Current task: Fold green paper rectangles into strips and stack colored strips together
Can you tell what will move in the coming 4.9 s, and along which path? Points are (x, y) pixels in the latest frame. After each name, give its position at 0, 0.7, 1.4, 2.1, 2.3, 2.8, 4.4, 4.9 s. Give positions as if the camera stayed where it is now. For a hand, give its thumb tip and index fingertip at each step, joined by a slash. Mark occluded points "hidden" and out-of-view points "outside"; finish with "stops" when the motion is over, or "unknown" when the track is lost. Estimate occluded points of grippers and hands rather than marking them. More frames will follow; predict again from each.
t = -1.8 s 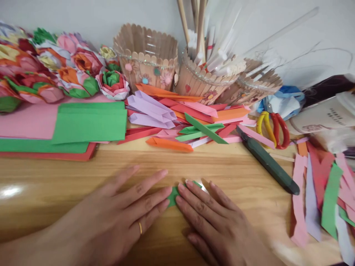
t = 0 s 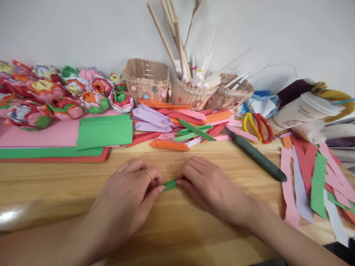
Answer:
narrow folded green paper strip: (170, 185) (176, 184) (173, 183) (172, 182) (175, 182) (213, 128) (184, 119) (184, 119)
left hand: (159, 180)/(159, 187) (154, 187)/(174, 179) (137, 192)/(161, 186) (162, 193)/(162, 192) (159, 195)/(161, 192) (108, 166)/(115, 169) (102, 178)/(122, 170) (82, 144)/(94, 133)
right hand: (178, 178)/(181, 184) (177, 174)/(184, 176) (188, 171)/(190, 178) (180, 189)/(176, 182) (188, 187)/(184, 189) (235, 136)/(222, 130) (194, 206)/(175, 188) (179, 207)/(169, 197)

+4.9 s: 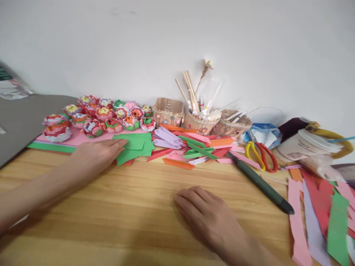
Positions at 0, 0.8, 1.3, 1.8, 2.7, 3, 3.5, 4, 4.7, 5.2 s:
green paper rectangle: (129, 142) (131, 142) (125, 142) (173, 166) (191, 199) (191, 198) (187, 195) (188, 192) (187, 194) (191, 191)
left hand: (117, 150)/(124, 143) (119, 142)/(117, 143) (115, 151)/(122, 145) (148, 175)/(153, 170) (171, 199)/(175, 199) (171, 196)/(171, 198) (167, 192)/(166, 197) (170, 187)/(165, 196) (166, 193)/(162, 202) (174, 193)/(184, 199)
right hand: (182, 210)/(174, 202) (185, 212)/(176, 206) (188, 214)/(176, 208) (214, 210)/(201, 185) (212, 201)/(209, 210) (211, 195)/(209, 205) (207, 194)/(203, 194) (206, 195)/(206, 197) (205, 195)/(207, 200) (208, 193)/(207, 197)

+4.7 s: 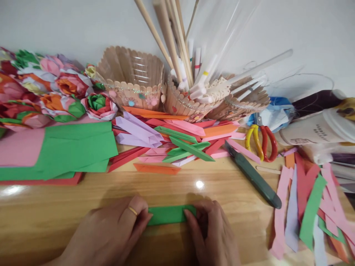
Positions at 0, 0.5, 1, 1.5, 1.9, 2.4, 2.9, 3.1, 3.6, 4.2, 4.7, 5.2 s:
green paper rectangle: (168, 214) (172, 214) (168, 211) (167, 214) (167, 213) (165, 213) (159, 236) (161, 245) (156, 234) (153, 210) (152, 208) (153, 206)
left hand: (141, 210)/(137, 219) (148, 220)/(165, 216) (144, 236)/(161, 221) (115, 235)/(149, 224) (115, 223)/(149, 221) (111, 224)/(145, 223) (148, 237)/(159, 217) (156, 236)/(161, 224) (152, 226)/(160, 209) outside/(140, 238) outside/(135, 247) outside/(135, 245)
right hand: (191, 209)/(193, 210) (195, 210)/(194, 210) outside/(167, 221) (177, 254)/(176, 220) (183, 257)/(185, 219) (193, 245)/(189, 215) (177, 241)/(178, 222) (173, 258)/(173, 231) (164, 263)/(156, 255) (155, 250)/(153, 239) (151, 234)/(150, 239) (151, 224)/(150, 233)

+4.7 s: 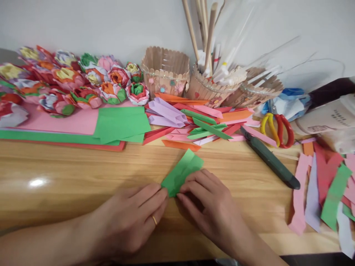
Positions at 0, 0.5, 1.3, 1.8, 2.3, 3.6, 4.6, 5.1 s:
green paper rectangle: (181, 174) (181, 173) (181, 173) (177, 187) (188, 198) (186, 198) (183, 200) (185, 173)
left hand: (157, 214)/(168, 203) (159, 209)/(168, 202) (166, 205)/(170, 201) (161, 195)/(167, 190) (163, 190)/(173, 179) (168, 181)/(177, 175) (166, 179)/(177, 177) (167, 199)/(172, 194)
right hand: (182, 192)/(181, 197) (181, 185)/(180, 194) (182, 183)/(180, 187) (171, 214)/(170, 193) (185, 171)/(186, 172) (189, 179)/(182, 182) (203, 207)/(195, 209) (185, 193)/(183, 194)

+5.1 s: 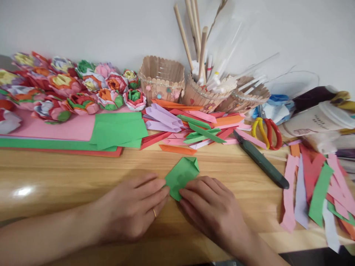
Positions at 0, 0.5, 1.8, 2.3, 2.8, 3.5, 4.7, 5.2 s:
green paper rectangle: (182, 177) (179, 174) (185, 179) (180, 195) (179, 194) (177, 197) (178, 178) (177, 172)
left hand: (165, 203)/(170, 198) (162, 200)/(161, 205) (163, 195)/(169, 188) (163, 192)/(170, 183) (163, 185)/(170, 177) (164, 179)/(174, 174) (159, 182)/(163, 176) (160, 188)/(163, 184)
right hand: (182, 196)/(180, 197) (183, 186)/(180, 193) (187, 198)/(176, 192) (183, 183)/(180, 180) (184, 171)/(182, 171) (184, 185)/(175, 179) (207, 192)/(197, 188) (198, 181)/(192, 179)

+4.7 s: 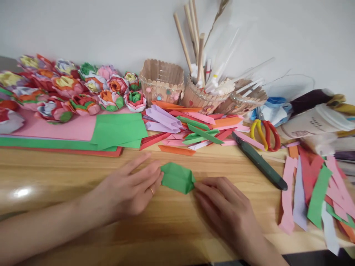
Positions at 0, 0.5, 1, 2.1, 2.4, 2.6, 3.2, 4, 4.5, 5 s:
green paper rectangle: (177, 178) (176, 173) (176, 172) (177, 168) stops
left hand: (158, 181)/(162, 176) (159, 188)/(162, 184) (159, 184)/(163, 183) (162, 169)/(161, 176) (162, 169)/(161, 175) (162, 169)/(161, 176) (161, 167)/(161, 176) (150, 184)/(171, 176) (148, 181)/(169, 177) (149, 182)/(165, 179)
right hand: (205, 193)/(195, 189) (197, 181)/(191, 179) (191, 184)/(189, 182) (191, 171)/(192, 178) (190, 170)/(191, 178) (190, 169)/(192, 178) (191, 170)/(192, 177) (197, 185)/(184, 174) (195, 189)/(184, 175) (200, 188)/(188, 176)

